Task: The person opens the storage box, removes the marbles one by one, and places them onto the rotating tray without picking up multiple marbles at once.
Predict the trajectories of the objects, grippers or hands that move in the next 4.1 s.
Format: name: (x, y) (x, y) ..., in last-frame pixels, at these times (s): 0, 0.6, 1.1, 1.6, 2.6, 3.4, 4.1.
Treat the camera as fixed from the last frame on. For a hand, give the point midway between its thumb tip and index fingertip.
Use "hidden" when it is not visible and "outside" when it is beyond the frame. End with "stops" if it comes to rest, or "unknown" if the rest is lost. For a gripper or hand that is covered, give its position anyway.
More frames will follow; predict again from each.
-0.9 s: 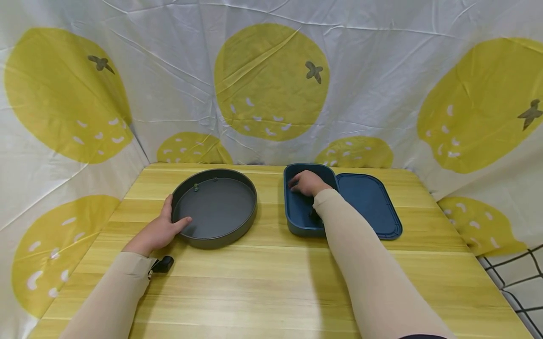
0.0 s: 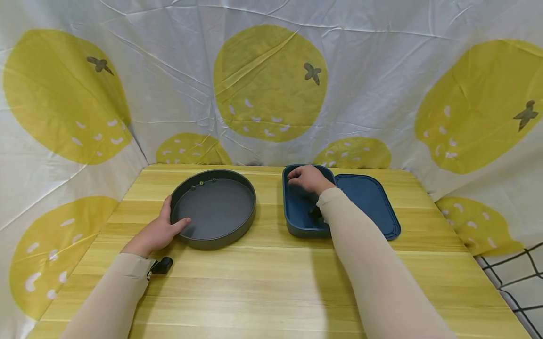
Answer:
red glass marble: hidden (285, 175) (277, 170) (259, 172) (227, 179) (211, 187) (207, 188)
right hand: (293, 181) (289, 173) (280, 170) (263, 172) (233, 178) (220, 186) (282, 163)

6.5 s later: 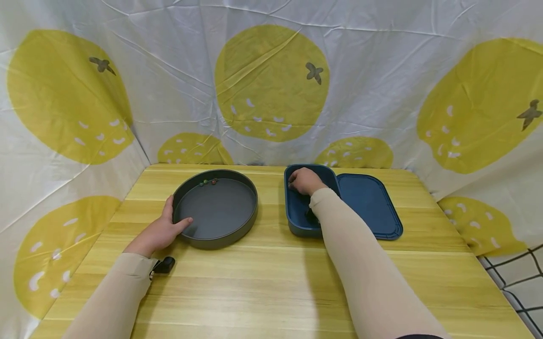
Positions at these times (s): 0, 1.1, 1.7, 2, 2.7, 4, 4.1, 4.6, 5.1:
teal glass marble: hidden (277, 169) (239, 174) (224, 176) (206, 191) (206, 191) (206, 191) (206, 191) hidden
right hand: (294, 185) (282, 169) (244, 174) (230, 175) (232, 171) (326, 169) (331, 177) (339, 201) (338, 205)

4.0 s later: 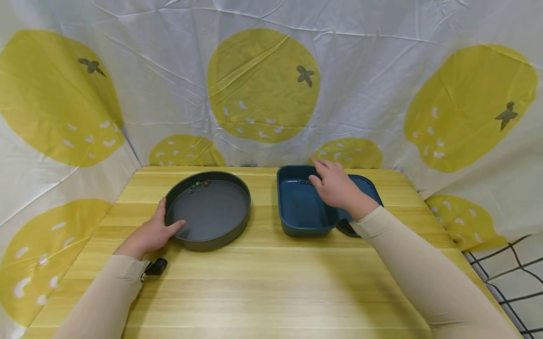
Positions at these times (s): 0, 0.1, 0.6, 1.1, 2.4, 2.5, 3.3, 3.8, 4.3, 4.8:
left hand: (178, 209) (178, 209) (179, 205) (208, 195) (302, 162) (306, 161) (319, 177) (319, 188) (321, 194) (325, 201)
right hand: (317, 169) (323, 177) (331, 201) (329, 204) (329, 206) (328, 206) (328, 211) unknown

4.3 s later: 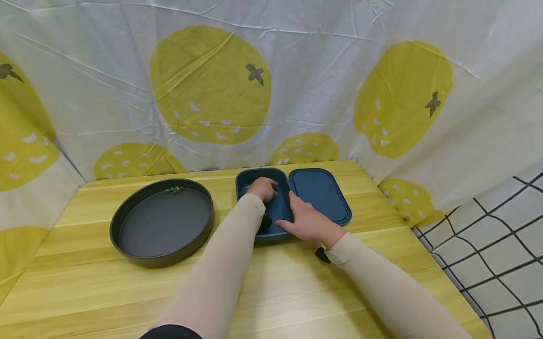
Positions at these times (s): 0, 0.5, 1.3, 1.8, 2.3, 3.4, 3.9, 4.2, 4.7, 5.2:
amber glass marble: hidden hidden hidden (276, 184) (243, 175) (169, 193) (168, 195) (172, 194) stops
left hand: (283, 190) (288, 197) (288, 198) (281, 185) (248, 176) (177, 193) (175, 194) (178, 192) (217, 177) (272, 174)

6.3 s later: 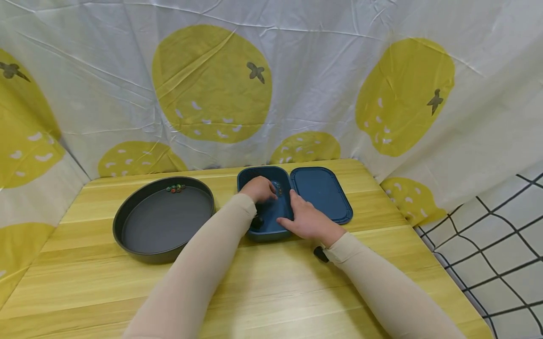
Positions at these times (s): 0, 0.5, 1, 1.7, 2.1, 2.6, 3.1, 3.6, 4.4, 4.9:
clear glass marble: hidden hidden hidden (285, 194) (270, 186) (245, 184) (202, 186) (170, 191) (183, 199) (183, 199)
left hand: (283, 196) (289, 203) (290, 205) (290, 196) (278, 188) (255, 183) (220, 183) (192, 188) (178, 194) (192, 188)

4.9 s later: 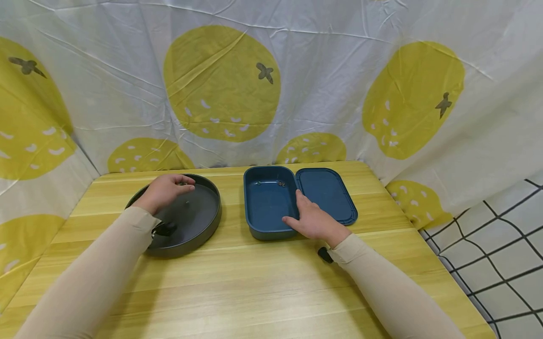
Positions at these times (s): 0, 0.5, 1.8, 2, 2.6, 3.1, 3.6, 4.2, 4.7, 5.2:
dark glass marble: hidden hidden hidden hidden hidden hidden hidden hidden (288, 195) (274, 173)
left hand: (200, 186) (238, 181) (288, 180) (288, 183) (288, 190) (289, 190) (290, 189) (293, 194) (294, 196) (279, 177)

